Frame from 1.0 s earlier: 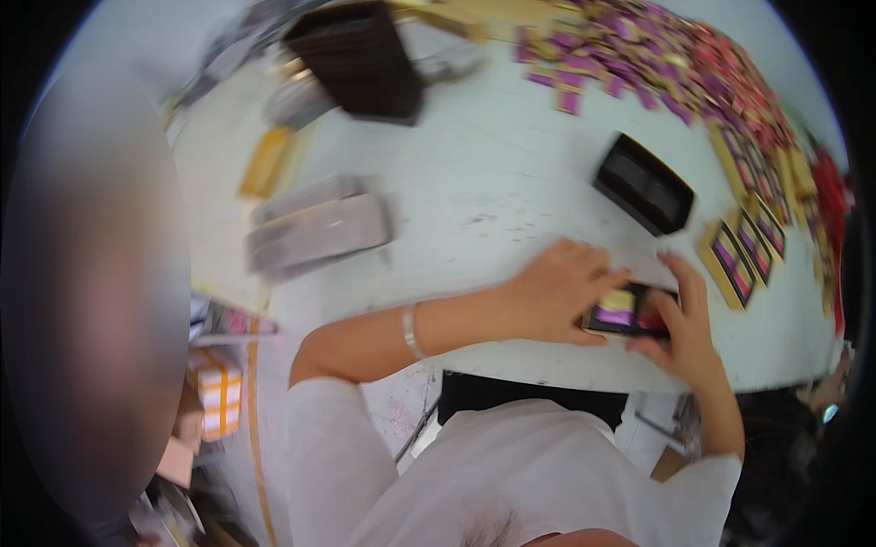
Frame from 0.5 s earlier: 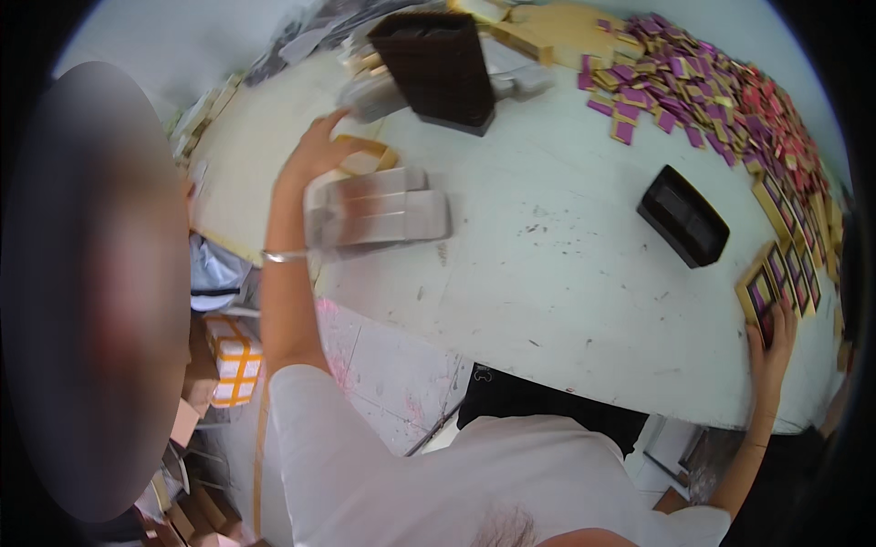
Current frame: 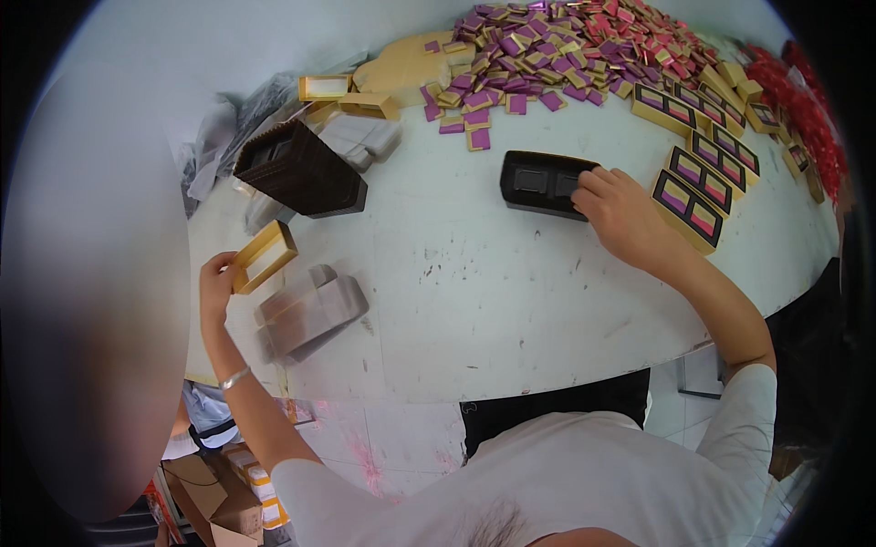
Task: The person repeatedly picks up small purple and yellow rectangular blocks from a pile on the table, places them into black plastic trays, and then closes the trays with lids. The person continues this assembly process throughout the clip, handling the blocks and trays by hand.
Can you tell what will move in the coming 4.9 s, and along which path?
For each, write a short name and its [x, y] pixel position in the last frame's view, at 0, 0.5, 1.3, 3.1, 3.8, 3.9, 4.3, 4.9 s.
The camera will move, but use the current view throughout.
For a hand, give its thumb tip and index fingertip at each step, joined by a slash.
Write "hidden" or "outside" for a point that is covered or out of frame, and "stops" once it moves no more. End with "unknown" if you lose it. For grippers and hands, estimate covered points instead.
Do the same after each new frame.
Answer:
open gold cardboard box: [263, 256] [524, 287] [549, 292] [557, 281] [566, 264] [567, 264] [569, 272] [575, 265]
black plastic two-slot tray: [550, 179] [520, 128] [553, 286] [558, 279] [571, 260] [571, 261] [569, 271] [576, 262]
purple and gold block: hidden hidden hidden [571, 123] [566, 268] [564, 267] [588, 240] [597, 263]
left hand: [236, 269]/[241, 258] [493, 314]/[484, 254] [521, 320]/[533, 252] [533, 320]/[517, 277] [553, 304]/[535, 274] [548, 301]/[535, 273] [550, 298]/[538, 257] [560, 294]/[560, 236]
right hand: [581, 213]/[584, 210] [560, 150]/[569, 162] [601, 321]/[586, 290] [584, 128]/[572, 113] [576, 288]/[568, 279] [579, 275]/[574, 266] [597, 252]/[596, 236] [606, 271]/[601, 252]

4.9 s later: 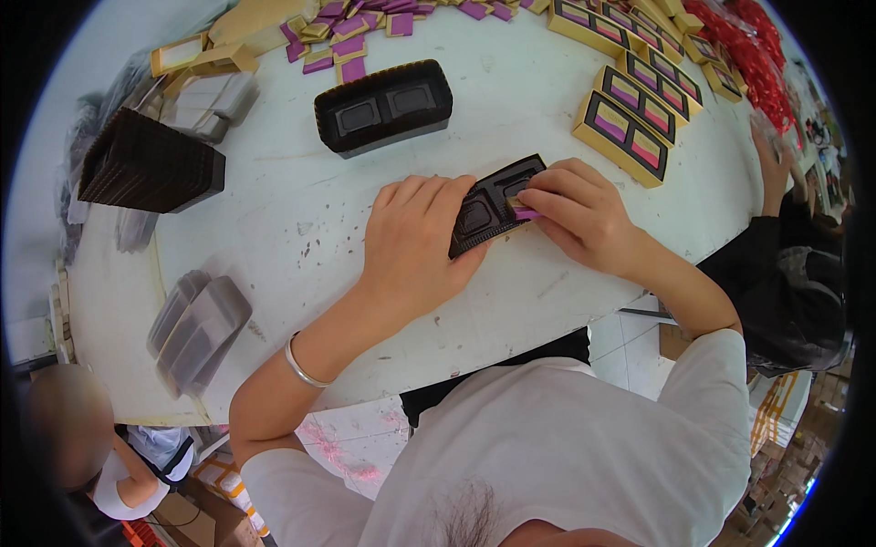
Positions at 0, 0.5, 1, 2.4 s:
purple and gold block: [523, 206] [463, 221] stops
left hand: [479, 246]/[471, 176] [473, 256]/[455, 174] [477, 257]/[463, 193] [478, 258]/[458, 183]
right hand: [534, 214]/[527, 194] [494, 237]/[470, 223] [523, 214]/[503, 169] outside

